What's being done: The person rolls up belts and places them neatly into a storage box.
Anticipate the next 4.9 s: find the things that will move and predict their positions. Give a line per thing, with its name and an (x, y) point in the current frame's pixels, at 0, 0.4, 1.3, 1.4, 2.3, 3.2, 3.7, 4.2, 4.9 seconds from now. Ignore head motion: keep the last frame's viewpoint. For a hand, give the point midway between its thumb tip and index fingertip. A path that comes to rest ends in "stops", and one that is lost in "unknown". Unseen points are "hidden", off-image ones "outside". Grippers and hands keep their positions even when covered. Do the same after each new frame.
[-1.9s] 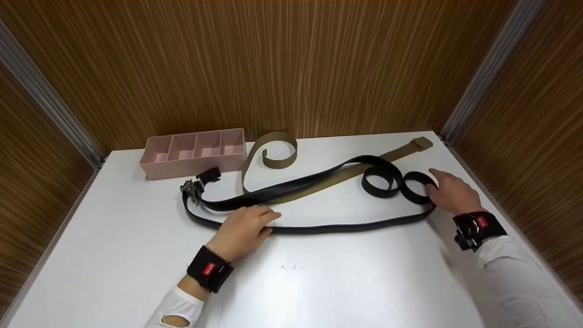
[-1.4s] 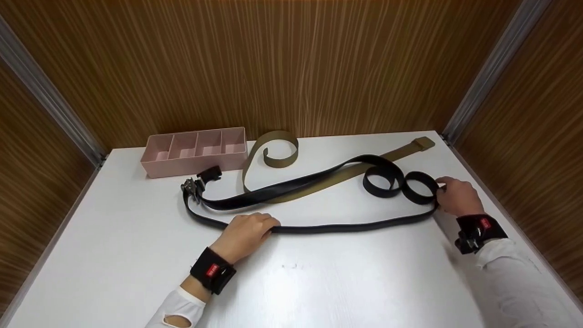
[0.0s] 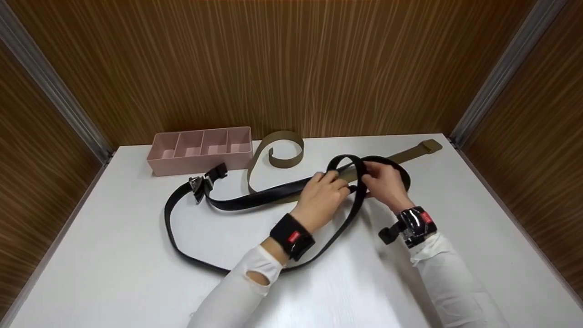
black leather belt with silver buckle: (317, 256) (320, 246) (325, 288) (326, 295) (331, 301) (334, 294) (336, 286) (340, 283) (342, 273)
left hand: (347, 193) (337, 185) (325, 185) (323, 183) (330, 193) stops
right hand: (367, 167) (359, 169) (343, 187) (340, 190) (336, 191) (340, 187) (336, 188) (337, 193) (341, 189)

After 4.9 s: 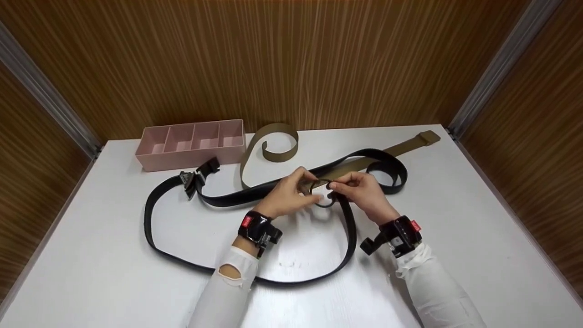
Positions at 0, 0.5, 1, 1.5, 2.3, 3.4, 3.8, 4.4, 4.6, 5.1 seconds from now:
black leather belt with silver buckle: (337, 269) (338, 250) (339, 251) (342, 245) (344, 228) (339, 211) (343, 203) (327, 191) (324, 194) (321, 198)
left hand: (326, 187) (322, 182) (322, 186) (327, 188) (321, 184) (316, 180) (317, 183) (314, 174) (316, 178) (316, 181)

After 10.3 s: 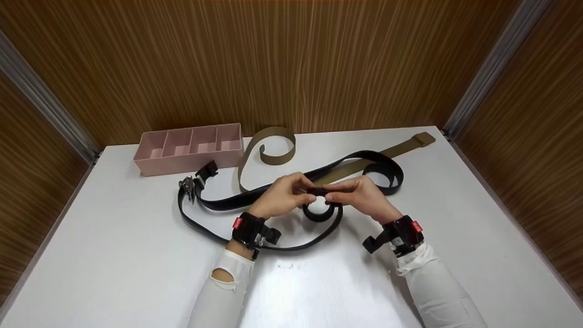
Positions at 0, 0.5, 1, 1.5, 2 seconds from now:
black leather belt with silver buckle: (319, 210) (322, 211) (319, 198) (320, 212) (321, 207)
right hand: (329, 189) (332, 190) (333, 177) (330, 191) (331, 186)

